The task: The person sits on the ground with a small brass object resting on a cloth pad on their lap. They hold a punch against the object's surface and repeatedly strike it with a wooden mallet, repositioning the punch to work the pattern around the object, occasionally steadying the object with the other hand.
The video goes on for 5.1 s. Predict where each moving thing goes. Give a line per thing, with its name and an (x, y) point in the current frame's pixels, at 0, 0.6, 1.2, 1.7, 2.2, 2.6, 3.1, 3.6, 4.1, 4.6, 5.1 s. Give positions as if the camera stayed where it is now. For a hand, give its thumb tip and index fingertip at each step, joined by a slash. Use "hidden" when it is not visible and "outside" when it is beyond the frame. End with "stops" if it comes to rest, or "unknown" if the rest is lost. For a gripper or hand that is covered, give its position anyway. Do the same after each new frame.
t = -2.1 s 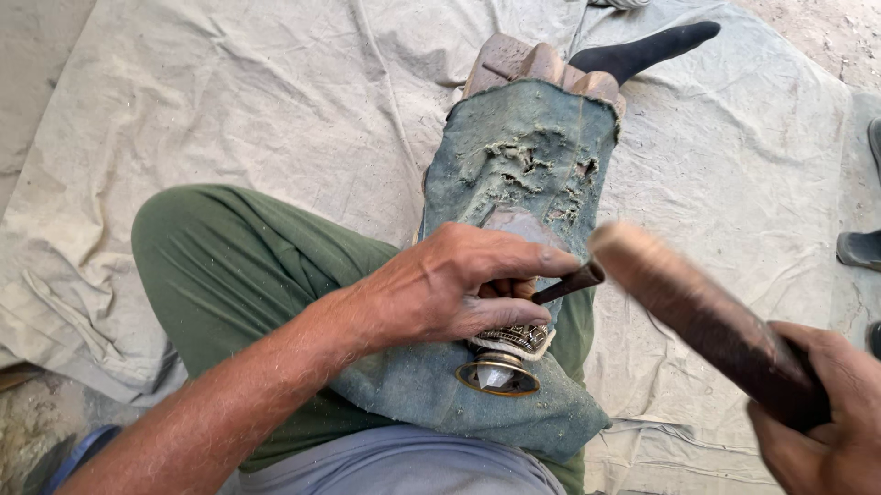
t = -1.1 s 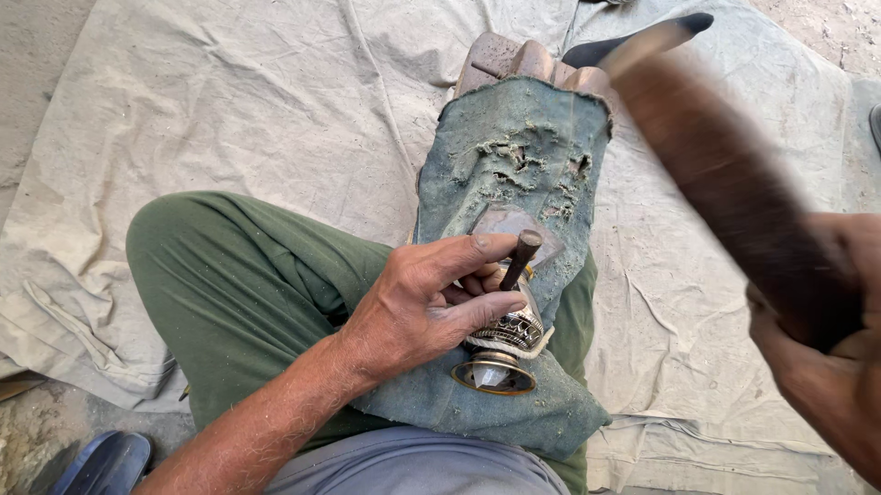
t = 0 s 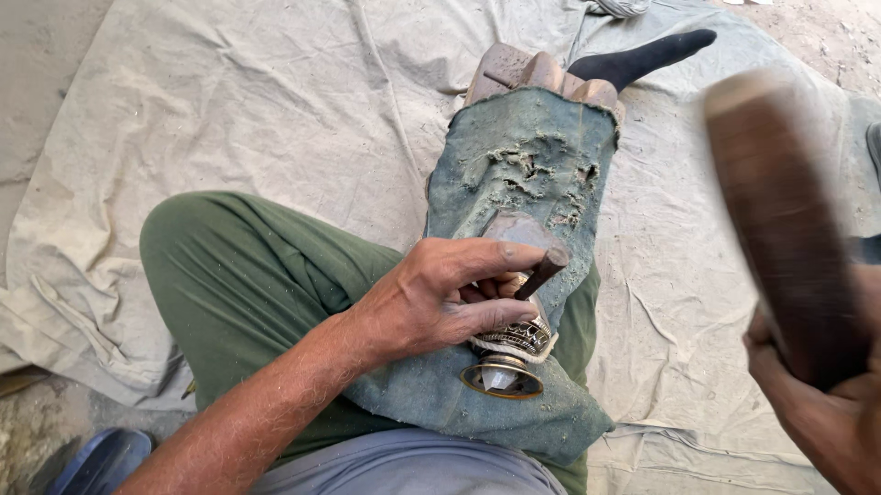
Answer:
dark wooden mallet stick: (791, 241) (728, 293) (660, 341) (732, 227) (755, 231) (761, 235) (749, 266) (708, 289) (664, 366) (583, 386) (611, 395)
dark steel punch: (540, 276) (549, 284) (519, 264) (526, 268) (533, 270) (533, 273) (538, 273) (535, 276) (500, 233) (555, 320) (550, 349)
left hand: (530, 318)/(547, 260) (531, 321)/(562, 263) (526, 311)/(527, 253) (525, 312)/(532, 252) (526, 314)/(542, 251) (528, 315)/(546, 255) (527, 313)/(547, 253) (523, 307)/(543, 257) (502, 287)/(511, 228) (518, 344)/(572, 308) (511, 331)/(567, 336)
right hand: (751, 342)/(777, 289) (764, 357)/(779, 311) (742, 395)/(736, 330) (798, 314)/(788, 251) (775, 309)/(795, 253) (776, 318)/(793, 267) (784, 338)/(782, 276) (758, 331)/(773, 287) (593, 390)/(619, 378) (531, 438)/(553, 400) (554, 436)/(573, 418)

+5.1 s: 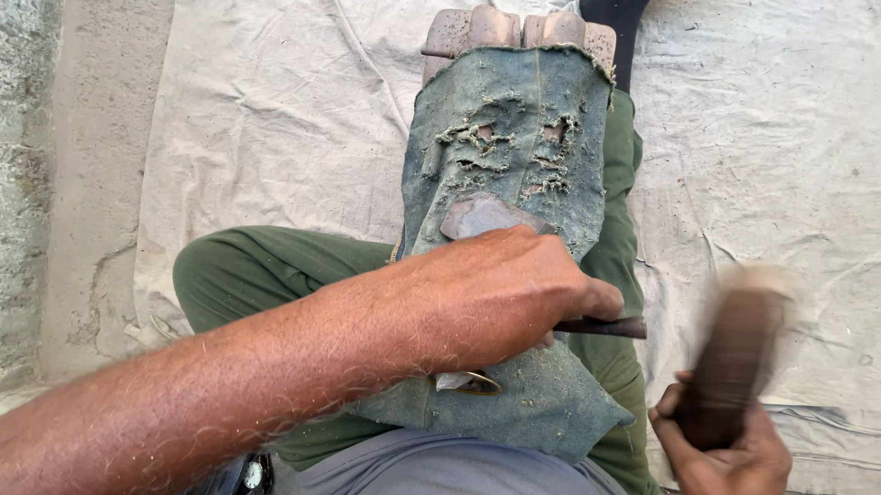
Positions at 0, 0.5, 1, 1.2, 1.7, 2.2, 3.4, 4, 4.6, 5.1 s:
dark wooden mallet stick: (727, 368) (785, 369) (722, 331) (735, 322) (741, 318) outside outside outside outside (864, 170)
dark steel punch: (596, 327) (595, 307) (586, 299) (584, 292) (585, 282) (590, 290) (597, 247) (599, 241) (578, 248) (561, 236)
left hand: (547, 313)/(618, 310) (555, 343)/(625, 290) (547, 343)/(604, 280) (542, 329)/(600, 271) (550, 324)/(607, 263) (546, 329)/(620, 272) (578, 306)/(608, 225) (584, 302)/(606, 229) (571, 303)/(599, 222) (565, 288)/(575, 206)
right hand: (657, 420)/(678, 398) (674, 411)/(711, 375) (695, 390)/(718, 357) (721, 387)/(738, 354) (756, 375)/(772, 340) (786, 357)/(802, 315) outside outside outside outside

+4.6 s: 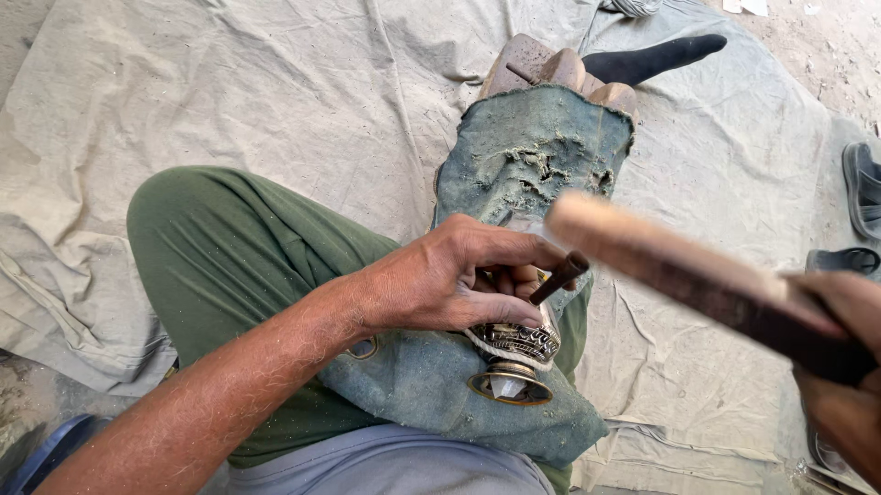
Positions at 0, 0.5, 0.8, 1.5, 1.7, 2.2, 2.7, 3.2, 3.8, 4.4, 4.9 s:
dark wooden mallet stick: (716, 292) (710, 265) (631, 348) (554, 338) (554, 338) (523, 349) (619, 393) (618, 394) (590, 383) (588, 401) (613, 411)
dark steel punch: (555, 281) (543, 266) (428, 250) (454, 341) (409, 334) (423, 304) (554, 316) (551, 326) (556, 331) (564, 341) (565, 344)
small engraved brass vase: (516, 342) (516, 342) (516, 342) (526, 324) (521, 322) (500, 376) stops
left hand: (539, 327)/(577, 263) (534, 312)/(563, 244) (450, 305)/(446, 249) (463, 377)/(461, 335) (433, 367)/(426, 343) (440, 348)/(441, 309) (528, 345)/(572, 306) (521, 342)/(555, 318) (521, 352)/(572, 322) (518, 358)/(571, 335) (522, 360)/(584, 341)
right hand: (765, 324)/(792, 318) (755, 309)/(774, 274) (600, 385)/(623, 365) (497, 377)/(510, 367) (493, 362)/(509, 354) (510, 413)/(538, 354) (542, 442)/(579, 385) (534, 433)/(555, 415) (556, 434)/(580, 411) (547, 440)/(572, 431) (545, 439)/(569, 437)

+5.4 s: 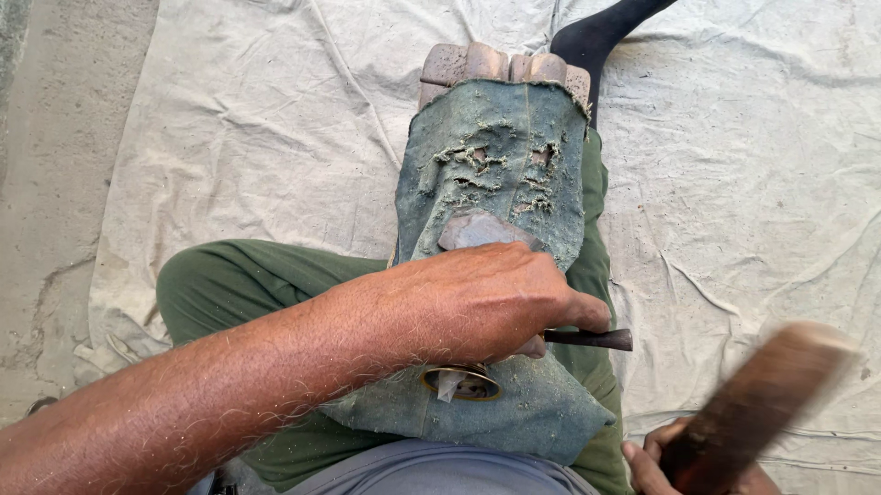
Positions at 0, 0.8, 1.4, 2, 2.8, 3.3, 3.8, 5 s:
dark wooden mallet stick: (746, 419) (689, 418) (682, 417) (719, 364) (793, 256) (765, 275) outside (782, 338)
dark steel punch: (585, 338) (591, 342) (592, 339) (598, 301) (558, 271) (577, 281) (592, 284) (609, 300)
left hand: (539, 358)/(608, 330) (541, 362)/(619, 333) (539, 363)/(617, 327) (553, 327)/(610, 288) (539, 313)/(561, 248) (551, 322)/(582, 260) (560, 324)/(597, 267) (572, 339)/(629, 275)
right hand: (628, 452)/(655, 451) (627, 454)/(650, 472) (627, 453)/(659, 467) (626, 451)/(648, 446) (756, 341)/(774, 304) (761, 358)/(780, 312) (792, 357)/(818, 317) (777, 402)/(782, 359)

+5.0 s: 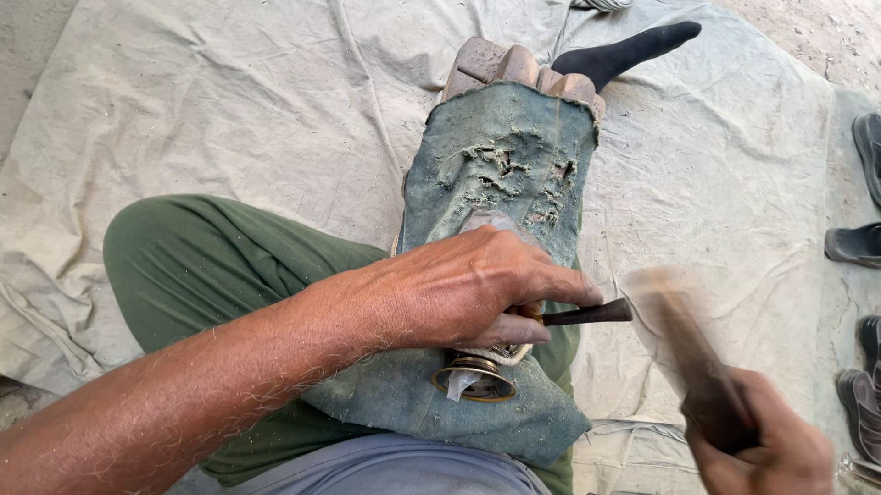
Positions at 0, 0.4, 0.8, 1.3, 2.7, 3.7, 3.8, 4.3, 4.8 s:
dark wooden mallet stick: (699, 364) (702, 373) (801, 379) (745, 382) (711, 299) (835, 298) (711, 321) (791, 313) (797, 425)
dark steel punch: (585, 315) (586, 318) (589, 318) (520, 250) (558, 277) (569, 284) (569, 287) (575, 291) (541, 265)
left hand: (544, 347)/(607, 294) (543, 349)/(607, 297) (543, 347)/(603, 299) (516, 301)/(517, 247) (535, 322)/(568, 254) (543, 327)/(584, 263) (541, 327)/(582, 266) (544, 330)/(591, 272) (531, 307)/(556, 242)
right hand: (686, 418)/(695, 382) (690, 418)/(713, 389) (685, 423)/(713, 409) (629, 386)/(681, 351) (729, 360)/(743, 321) (738, 361)/(746, 336) (725, 385)/(745, 349) (721, 391)/(757, 353) (662, 396)/(700, 356)

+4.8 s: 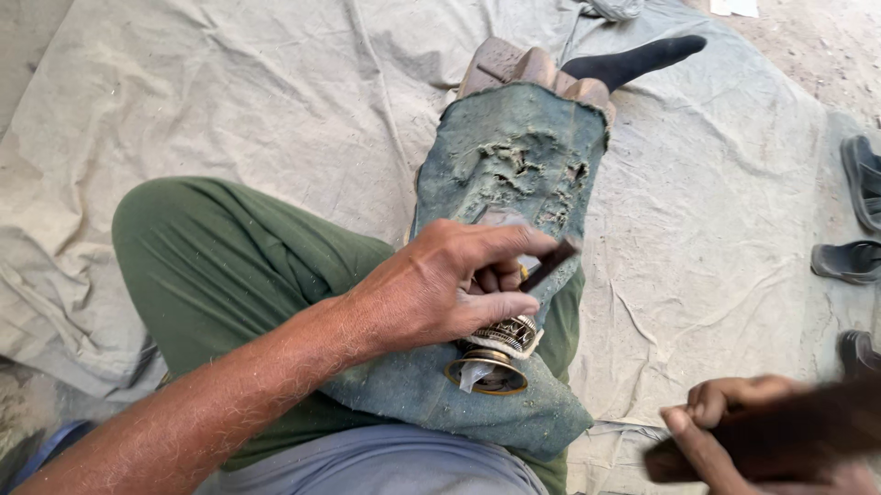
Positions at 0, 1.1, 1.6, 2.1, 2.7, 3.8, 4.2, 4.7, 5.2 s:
dark wooden mallet stick: (785, 433) (620, 240) (671, 221) (847, 247) (736, 306) (685, 226) (702, 186) (657, 266) (675, 262)
dark steel punch: (546, 267) (541, 268) (550, 274) (552, 274) (556, 278) (504, 257) (507, 263) (515, 267) (521, 267)
left hand: (534, 309)/(562, 245) (527, 312)/(549, 245) (534, 318)/(561, 256) (532, 316)/(567, 249) (536, 321)/(573, 254) (506, 301)/(511, 235) (508, 308)/(519, 242) (512, 311)/(529, 247) (513, 310)/(532, 248)
right hand: (655, 400)/(694, 363) (701, 311)/(704, 255) (713, 323)/(735, 272) (757, 371)/(774, 340) (773, 387)/(779, 345) (761, 295)/(766, 243) (739, 311)/(750, 260) (733, 323)/(742, 273) (741, 333)/(745, 300)

